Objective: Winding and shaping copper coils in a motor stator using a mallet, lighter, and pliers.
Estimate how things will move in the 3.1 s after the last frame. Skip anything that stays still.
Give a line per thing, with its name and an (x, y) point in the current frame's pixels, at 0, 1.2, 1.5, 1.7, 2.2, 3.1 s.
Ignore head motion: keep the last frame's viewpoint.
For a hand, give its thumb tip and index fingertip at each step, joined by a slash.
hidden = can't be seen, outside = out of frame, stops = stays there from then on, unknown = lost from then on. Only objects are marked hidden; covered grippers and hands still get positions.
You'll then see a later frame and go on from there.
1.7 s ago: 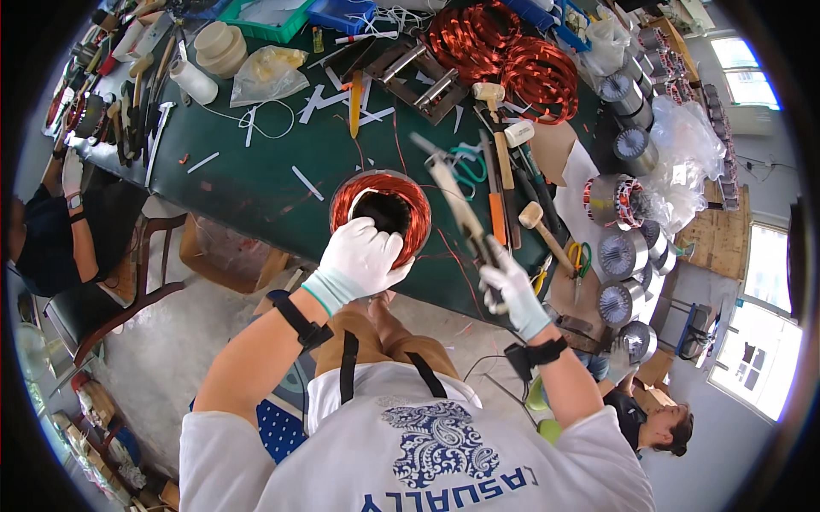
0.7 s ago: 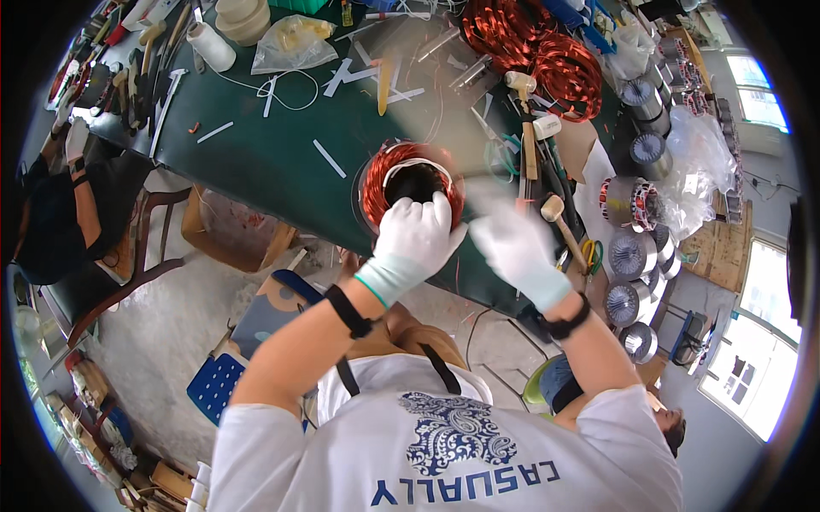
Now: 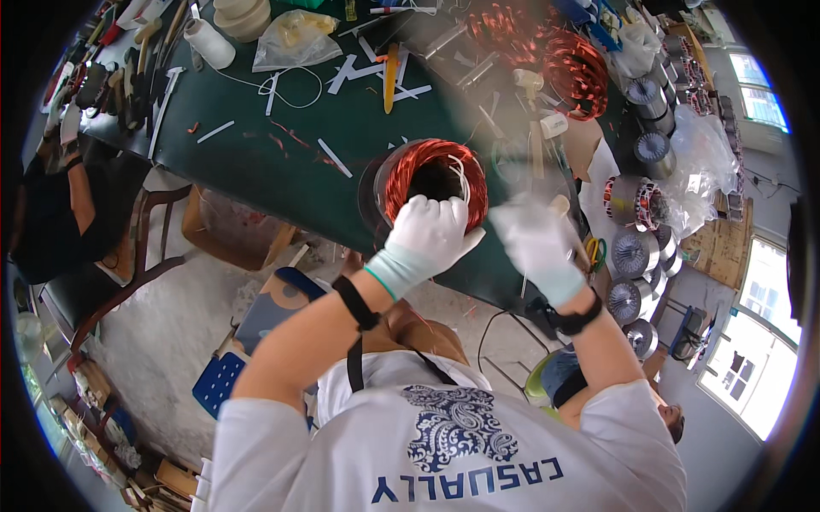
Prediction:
motor stator with copper windings: (432, 186) (419, 201) (414, 202) (400, 198) (414, 186) (412, 187)
flat cream paddle with black-taped handle: (493, 115) (445, 135) (425, 160) (605, 120) (495, 141) (510, 143)
left hand: (472, 231)/(446, 218) (453, 252)/(436, 218) (462, 250)/(445, 210) (450, 242)/(423, 213) (451, 239)/(431, 217) (443, 238)/(433, 208)
right hand: (527, 214)/(524, 181) (500, 204)/(492, 155) (479, 239)/(474, 200) (550, 217)/(542, 199) (496, 245)/(493, 215) (493, 233)/(501, 204)

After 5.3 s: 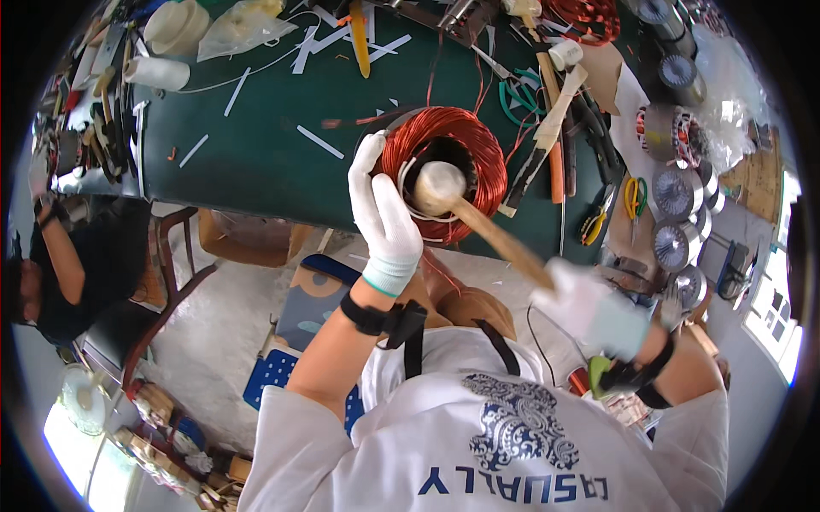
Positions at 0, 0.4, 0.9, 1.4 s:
wooden-handled mallet: (487, 228) (626, 157) (512, 213) (472, 38)
left hand: (373, 178)/(374, 139) (443, 240)/(430, 205) (441, 243)/(442, 221) (374, 194)/(361, 161)
right hand: (543, 307)/(549, 288) (628, 244)/(623, 257) (582, 287)/(579, 281) (655, 238)/(645, 215)

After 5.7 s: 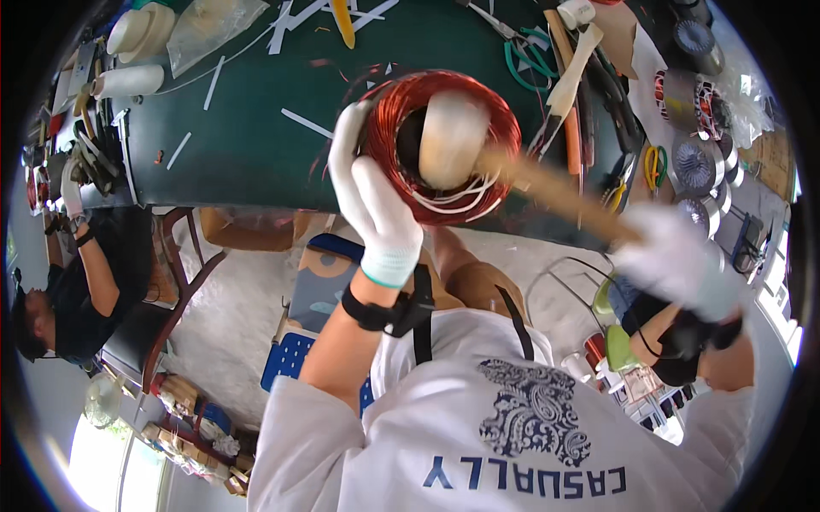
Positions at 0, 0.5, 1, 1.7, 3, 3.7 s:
motor stator with copper windings: (441, 146) (445, 143) (469, 149) (434, 146) (612, 197) (424, 142)
flat cream paddle with black-taped handle: (564, 97) (564, 97) (564, 97) (564, 97) (578, 93) (509, 149)
wooden-handled mallet: (519, 173) (712, 85) (663, 113) (658, 129) stops
left hand: (360, 167)/(351, 114) (380, 169)/(367, 119) (458, 220)/(462, 192) (356, 135)/(357, 108) (451, 286)/(472, 228) (391, 209)/(430, 179)
right hand: (657, 216)/(642, 205) (692, 205)/(684, 194) (664, 198)/(664, 183) (457, 206)/(470, 182) (571, 128)/(580, 119) (548, 213)/(583, 165)

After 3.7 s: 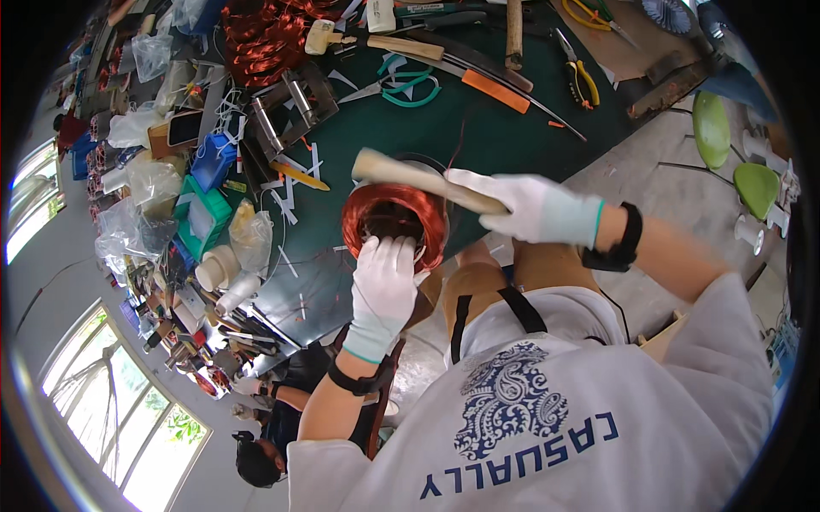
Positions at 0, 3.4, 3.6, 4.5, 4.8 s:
motor stator with copper windings: (395, 223) (402, 239) (406, 229) (407, 238) (406, 237)
flat cream paddle with black-taped handle: (429, 182) (400, 193) (462, 38) (420, 127) (443, 150)
left hand: (412, 273)/(413, 241) (455, 259)/(408, 225) (447, 281)/(421, 238) (443, 284)/(424, 250) (444, 280)/(429, 250)
right hand: (497, 188)/(468, 141) (465, 191)/(409, 174) (459, 91)/(415, 56) (493, 149)/(444, 122) (510, 176)/(482, 137)

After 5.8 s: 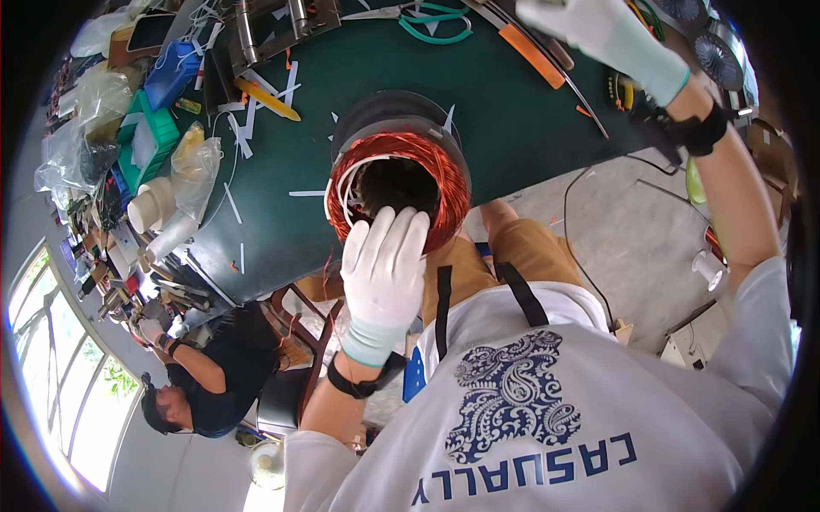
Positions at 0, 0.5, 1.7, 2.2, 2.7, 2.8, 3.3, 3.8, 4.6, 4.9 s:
motor stator with copper windings: (398, 183) (392, 185) (393, 170) (387, 171) (386, 174) (378, 170) (373, 170) (373, 159) (383, 156) (383, 156)
flat cream paddle with black-taped handle: (400, 136) (427, 131) (447, 32) (439, 61) (407, 111) (414, 71) (411, 119) (527, 28) (419, 122) (468, 10)
blue chair with patterned cushion: (414, 374) (414, 374) (414, 374) (414, 374) (414, 374) (414, 374) (414, 374) (414, 374) (414, 374) (382, 354)
left hand: (418, 250)/(416, 214) (434, 238)/(424, 201) (449, 220)/(433, 181) (432, 239)/(418, 203) (406, 243)/(412, 201) (404, 243)/(406, 198) (400, 233)/(400, 198) (413, 227)/(389, 192) (436, 276)/(429, 260) (434, 278)/(434, 267)
right hand: (532, 35)/outside (513, 150)/(461, 106) (527, 51)/(505, 24) (526, 104)/(494, 47) (504, 101)/(462, 73) (518, 84)/(465, 50) (495, 181)/(455, 109) (532, 151)/(521, 53) (489, 164)/(424, 149) (512, 48)/(476, 3)

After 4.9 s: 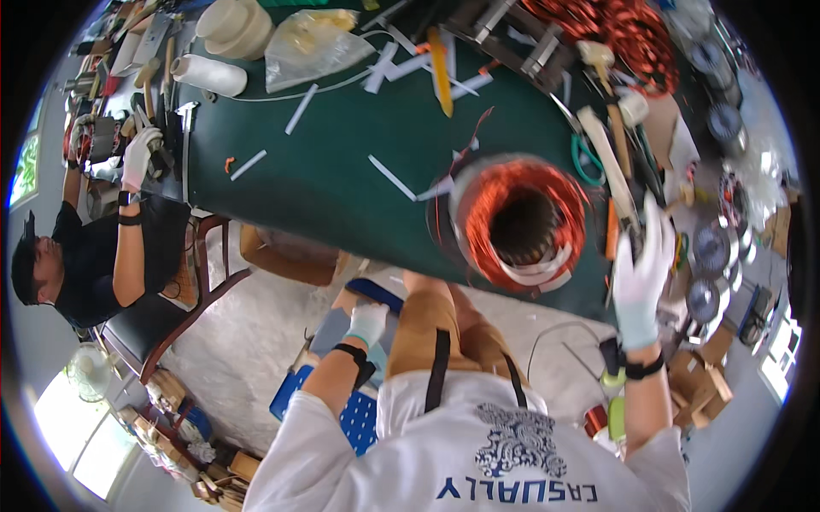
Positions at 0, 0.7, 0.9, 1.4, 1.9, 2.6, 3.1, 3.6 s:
motor stator with copper windings: (518, 221) (518, 221) (513, 245) (487, 176) (514, 188) (521, 240) stops
blue chair with patterned cushion: (327, 365) (323, 332) (323, 332) hidden hidden hidden hidden hidden
left hand: (381, 319)/(385, 309) (420, 275)/(422, 267) (412, 259)/(415, 251) (374, 288)/(378, 281) (461, 194)/(484, 144) (547, 178)/(556, 152) (586, 288)/(578, 265) unknown
right hand: (633, 233)/(647, 198) (559, 270)/(556, 257) (540, 291)/(539, 282) (546, 258)/(543, 252) (497, 251)/(574, 226) (635, 194)/(579, 146) (681, 426)/(718, 390) (597, 298)/(591, 284)

